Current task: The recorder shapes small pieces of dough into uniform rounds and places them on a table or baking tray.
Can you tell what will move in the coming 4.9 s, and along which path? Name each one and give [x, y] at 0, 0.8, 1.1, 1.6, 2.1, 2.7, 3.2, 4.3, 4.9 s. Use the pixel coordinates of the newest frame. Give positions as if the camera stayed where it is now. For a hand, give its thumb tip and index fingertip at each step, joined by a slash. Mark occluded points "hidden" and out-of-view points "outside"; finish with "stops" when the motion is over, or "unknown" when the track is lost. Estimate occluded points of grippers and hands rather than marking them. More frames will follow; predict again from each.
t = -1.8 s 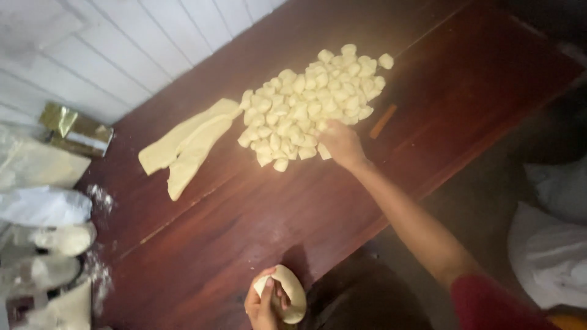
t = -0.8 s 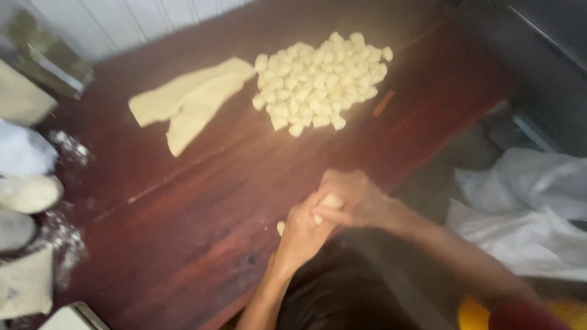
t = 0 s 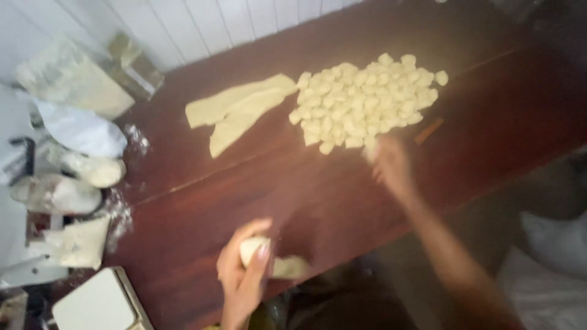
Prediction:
rolled dough log: [268, 259] [276, 223] [263, 210] [253, 215] [261, 198] [276, 220] [243, 226] [296, 212] [293, 204]
left hand: [263, 246]/[263, 227] [292, 255]/[272, 230] [262, 219]/[245, 200] [261, 234]/[241, 212] [248, 208]/[226, 189] [308, 207]/[295, 191] [274, 221]/[273, 208] [297, 191]/[291, 179] [310, 206]/[313, 193]
right hand: [380, 152]/[378, 143] [304, 257]/[297, 226] [255, 244]/[248, 208] [265, 238]/[258, 210] [277, 192]/[275, 164] [312, 202]/[310, 188] [254, 220]/[264, 202] [339, 168]/[340, 151] [295, 200]/[300, 190]

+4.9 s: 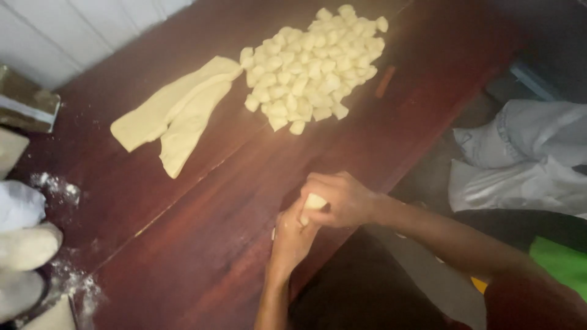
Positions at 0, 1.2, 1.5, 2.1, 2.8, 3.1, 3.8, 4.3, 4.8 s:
rolled dough log: [305, 216] [312, 219] [333, 216] [332, 218] [304, 220] [354, 193] [325, 221] [326, 215] [327, 208]
left hand: [323, 212]/[320, 196] [307, 215]/[297, 188] [344, 224]/[329, 192] [339, 218]/[340, 218] [294, 200]/[289, 179] [352, 189]/[343, 176] [332, 224]/[326, 207] [314, 197]/[308, 182] [339, 217]/[319, 192]
right hand: [307, 212]/[308, 200] [308, 224]/[301, 206] [330, 220]/[325, 202] [325, 209]/[328, 203] [336, 174]/[331, 150] [349, 187]/[342, 172] [318, 211]/[319, 202] [349, 146]/[345, 123] [325, 211]/[319, 194]

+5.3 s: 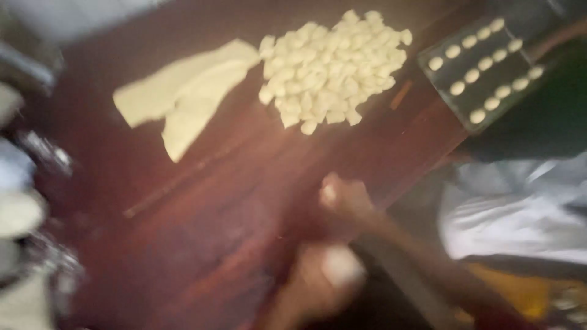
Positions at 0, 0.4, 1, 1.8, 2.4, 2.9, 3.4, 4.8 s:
rolled dough log: [340, 266] [266, 208] [255, 201] [239, 192] [296, 208] [302, 230] [378, 236] [327, 233]
left hand: [344, 259]/[340, 253] [283, 220]/[258, 206] [226, 165]/[190, 152] [263, 165]/[222, 156] [304, 215]/[291, 205] [310, 236]/[307, 219] [384, 239]/[378, 234] [339, 239]/[333, 239]
right hand: [323, 190]/[329, 185] [353, 137]/[356, 108] [322, 193]/[320, 163] [325, 190]/[324, 160] [328, 202]/[327, 168] [295, 236]/[295, 212] [330, 172]/[336, 170] [320, 202]/[326, 199]

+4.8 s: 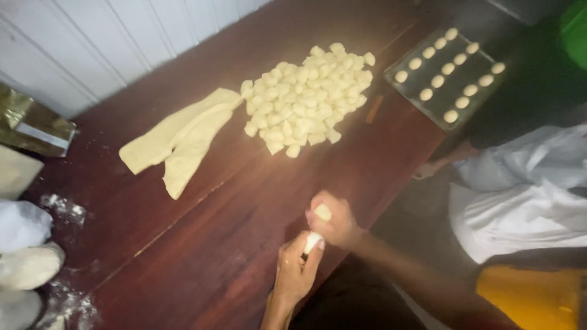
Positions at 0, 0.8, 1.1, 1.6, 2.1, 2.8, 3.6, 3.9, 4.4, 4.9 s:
rolled dough log: [313, 240] hidden hidden [211, 308] [135, 254] [120, 135] [62, 166] [96, 152] [257, 231] [248, 246]
long flat dough strip: [172, 127] [172, 127] [172, 127] [172, 127] [172, 127] [159, 114] [182, 187] [223, 190] stops
shorter tapered flat dough strip: [191, 152] [191, 152] [191, 152] [191, 152] [191, 152] [175, 147] [205, 222] [232, 219] [221, 217] [214, 216]
small dough piece: [323, 213] [347, 190] [345, 188] hidden hidden hidden hidden hidden hidden hidden
left hand: [320, 241]/[317, 243] [316, 86]/[299, 66] [322, 100]/[297, 86] [225, 294]/[207, 297] [146, 248]/[139, 244] [132, 135]/[121, 138] [106, 157]/[75, 153] [127, 141]/[97, 148] [269, 215]/[263, 219] [262, 242]/[253, 241]
right hand: [305, 213]/[309, 210] [337, 197]/[340, 198] [332, 195]/[343, 201] [302, 98]/[309, 83] [238, 93]/[246, 78] [182, 92]/[184, 78] [258, 179]/[255, 169] [287, 187]/[281, 190] [288, 189]/[277, 195] [273, 148]/[263, 153]

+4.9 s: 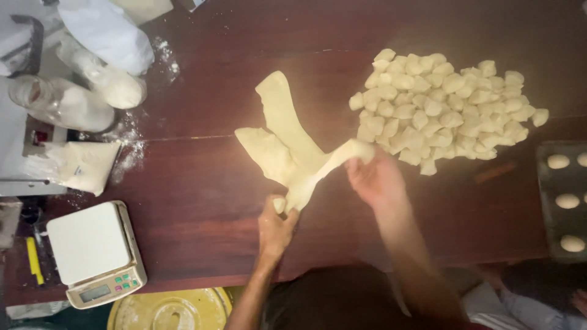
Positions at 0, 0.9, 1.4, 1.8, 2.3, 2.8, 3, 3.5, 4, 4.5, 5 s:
rolled dough log: [279, 204] hidden hidden hidden hidden hidden hidden hidden hidden hidden [191, 79]
long flat dough strip: [298, 142] [295, 124] [301, 122] [296, 122] [301, 124] [295, 118] [298, 116] [296, 113] [300, 100] [298, 107] [306, 103]
shorter tapered flat dough strip: [271, 158] [271, 152] [276, 151] [273, 151] [276, 156] [271, 152] [274, 152] [276, 156] [277, 159] [290, 167] [251, 135]
left hand: [292, 211]/[286, 204] [329, 181]/[319, 166] [328, 181]/[322, 166] [328, 174]/[320, 160] [316, 193]/[311, 179] [318, 161]/[311, 154] [317, 168]/[313, 157] [310, 149]/[303, 138] [310, 158]/[308, 152] [258, 137]/[243, 126] [214, 88]/[193, 71]
right hand: [370, 143]/[358, 141] [339, 168]/[328, 159] [350, 124]/[343, 119] [331, 154]/[321, 148] [348, 125]/[333, 112] [319, 148]/[313, 142] [320, 121]/[320, 122] [330, 133]/[317, 116] [313, 89]/[314, 84] [301, 191]/[311, 188] [329, 126]/[341, 124]

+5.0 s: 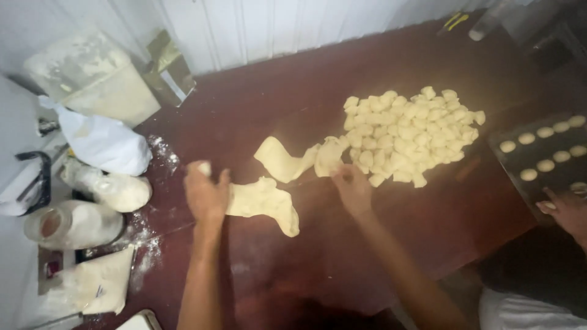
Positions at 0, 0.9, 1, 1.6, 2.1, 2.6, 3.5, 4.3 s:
rolled dough log: [204, 169] [219, 266] [241, 284] [253, 301] [269, 289] [284, 278] hidden [331, 324]
long flat dough strip: [305, 160] [318, 251] [319, 273] [360, 280] [370, 280] [370, 278] [374, 260] [357, 271]
left hand: [226, 170]/[203, 161] [242, 255]/[225, 252] [261, 280]/[250, 276] [277, 301]/[254, 292] [331, 316]/[325, 305] [291, 279]/[284, 267] [301, 328]/[307, 314] [321, 309]/[320, 288]
right hand: [332, 174]/[339, 169] [405, 227]/[405, 219] [401, 250]/[397, 235] [447, 251]/[443, 248] [430, 262]/[425, 253] [458, 240]/[452, 237] [449, 243]/[445, 237] [331, 329]/[327, 310]

